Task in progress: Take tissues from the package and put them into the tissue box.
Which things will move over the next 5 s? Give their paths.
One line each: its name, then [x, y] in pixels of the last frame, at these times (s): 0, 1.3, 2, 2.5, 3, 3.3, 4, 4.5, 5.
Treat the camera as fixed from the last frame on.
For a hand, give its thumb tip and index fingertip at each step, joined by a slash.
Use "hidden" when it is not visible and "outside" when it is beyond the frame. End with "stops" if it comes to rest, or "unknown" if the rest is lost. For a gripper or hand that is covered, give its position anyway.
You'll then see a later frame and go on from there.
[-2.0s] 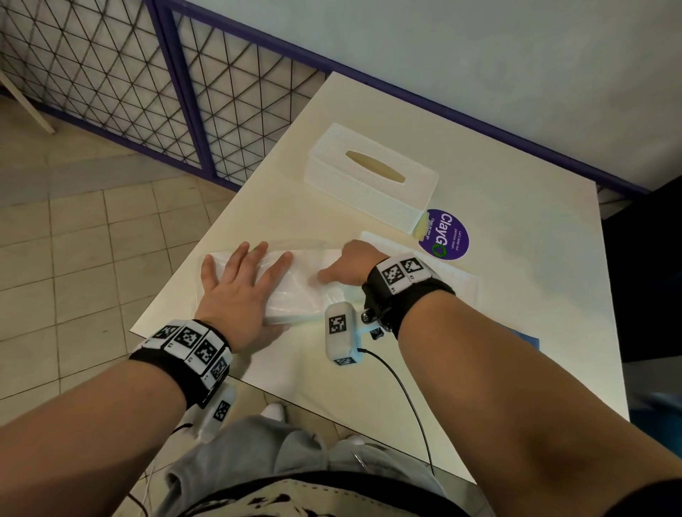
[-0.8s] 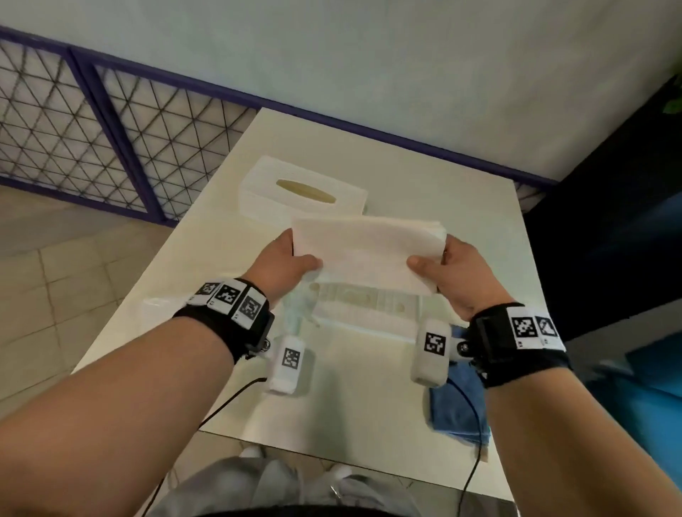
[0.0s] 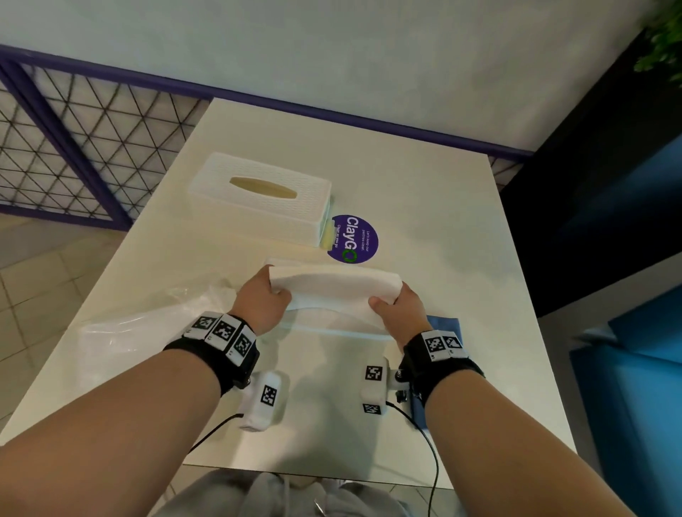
clear plastic package: [149, 333] [196, 329] [149, 347] [134, 362] [103, 360] [84, 354] [141, 336] stops
stack of white tissues: [144, 339] [144, 339] [190, 340] [181, 350] [168, 303] [193, 257] [343, 268] [340, 285] [347, 273]
left hand: [284, 288]/[284, 270] [178, 299]/[169, 278] [204, 380]/[168, 289] [195, 420]/[170, 306] [187, 389]/[124, 303] [207, 341]/[136, 276] [292, 275]/[293, 254] [297, 299]/[290, 265] [306, 272]/[289, 255]
right hand: [371, 298]/[377, 284] [269, 280]/[255, 278] [206, 328]/[227, 317] [202, 337]/[222, 318] [194, 268]/[209, 253] [225, 219]/[231, 191] [384, 277]/[393, 262] [377, 297]/[385, 273] [386, 271]/[404, 256]

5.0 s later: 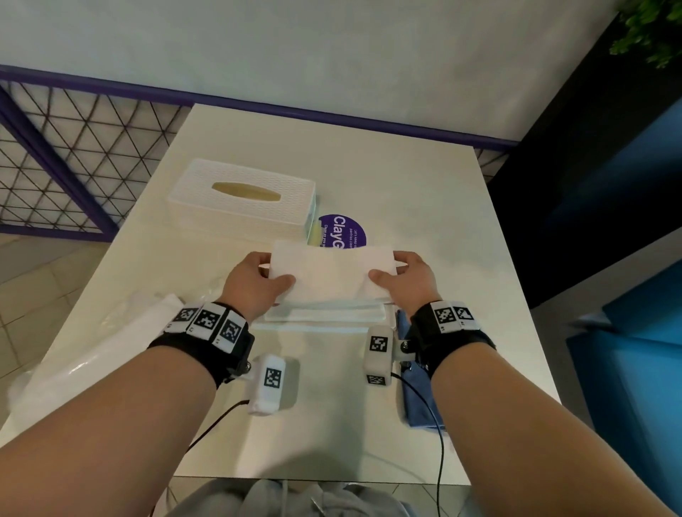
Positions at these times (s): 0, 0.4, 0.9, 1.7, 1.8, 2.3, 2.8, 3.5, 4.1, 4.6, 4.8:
clear plastic package: [101, 350] [101, 350] [101, 350] [44, 377] [49, 377] [64, 369] [108, 341] stops
stack of white tissues: [331, 273] [326, 288] [317, 291] [317, 291] [317, 291] [317, 291] [317, 291] [317, 291] [317, 291] hidden hidden
stack of white tissues: [104, 355] [104, 355] [104, 355] [65, 363] [59, 363] [66, 327] [149, 222] [327, 274] [330, 266] [326, 286] [323, 287]
left hand: [292, 275]/[274, 258] [286, 292]/[261, 272] [153, 321]/[133, 288] [161, 386]/[112, 319] [161, 387]/[111, 320] [157, 380]/[102, 316] [213, 248]/[159, 222] [282, 289]/[277, 257] [286, 263]/[271, 244] [284, 279]/[261, 261] [281, 284]/[255, 267]
right hand: [373, 269]/[391, 253] [364, 285]/[388, 268] [227, 275]/[221, 269] [167, 348]/[156, 322] [163, 342]/[152, 319] [155, 284]/[172, 268] [260, 190]/[269, 172] [365, 286]/[374, 259] [376, 259]/[396, 228] [368, 275]/[392, 248] [367, 283]/[390, 255]

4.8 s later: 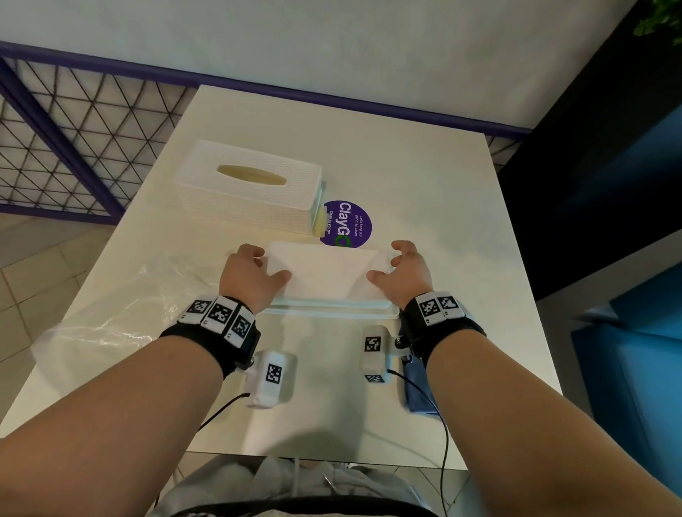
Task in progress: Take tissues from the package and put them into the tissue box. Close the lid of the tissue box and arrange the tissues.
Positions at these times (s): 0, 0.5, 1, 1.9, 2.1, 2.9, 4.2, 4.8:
white slotted tissue box lid: [250, 185] [250, 185] hidden hidden hidden [326, 268] [329, 270] [332, 261]
stack of white tissues: [327, 272] [314, 269] stops
left hand: [286, 268]/[259, 250] [248, 296]/[241, 284] unknown
right hand: [371, 270]/[395, 242] [356, 225]/[368, 205] unknown

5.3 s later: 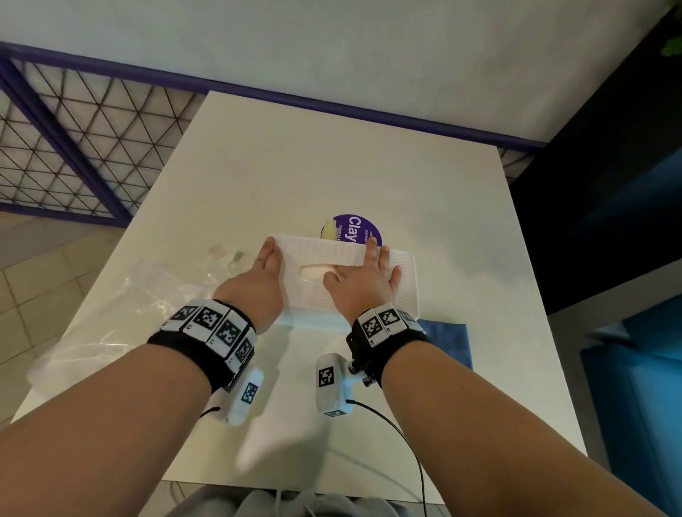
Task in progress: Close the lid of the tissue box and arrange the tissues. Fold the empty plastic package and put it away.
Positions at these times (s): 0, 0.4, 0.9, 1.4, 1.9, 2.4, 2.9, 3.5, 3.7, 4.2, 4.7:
clear plastic package: [123, 318] [123, 318] [123, 318] [123, 318] [123, 318] [123, 318] [123, 318] [71, 342] [80, 323] [266, 306] [365, 346]
white slotted tissue box lid: [341, 280] [340, 279] [340, 280] [342, 280] [341, 279] [338, 264] [344, 256] stops
stack of white tissues: [315, 273] [315, 273] [315, 273] [315, 273] [326, 269] [341, 256] [342, 246] stops
left hand: [251, 295]/[268, 246] [253, 298]/[270, 245] [255, 296]/[272, 246] [254, 296]/[269, 244] [255, 293]/[270, 245] [288, 279]/[288, 262] [203, 265]/[196, 234] [82, 328]/[73, 337] [96, 300]/[94, 305] [255, 277]/[275, 277] [310, 314]/[320, 322]
right hand: [331, 275]/[327, 277] [318, 272]/[340, 265] [326, 274]/[334, 266] [334, 272]/[330, 291] [352, 263]/[341, 255] [387, 287]/[397, 253] [275, 279]/[273, 262] [135, 333]/[159, 330] [160, 300]/[187, 276] [334, 281]/[327, 269] [417, 302]/[400, 294]

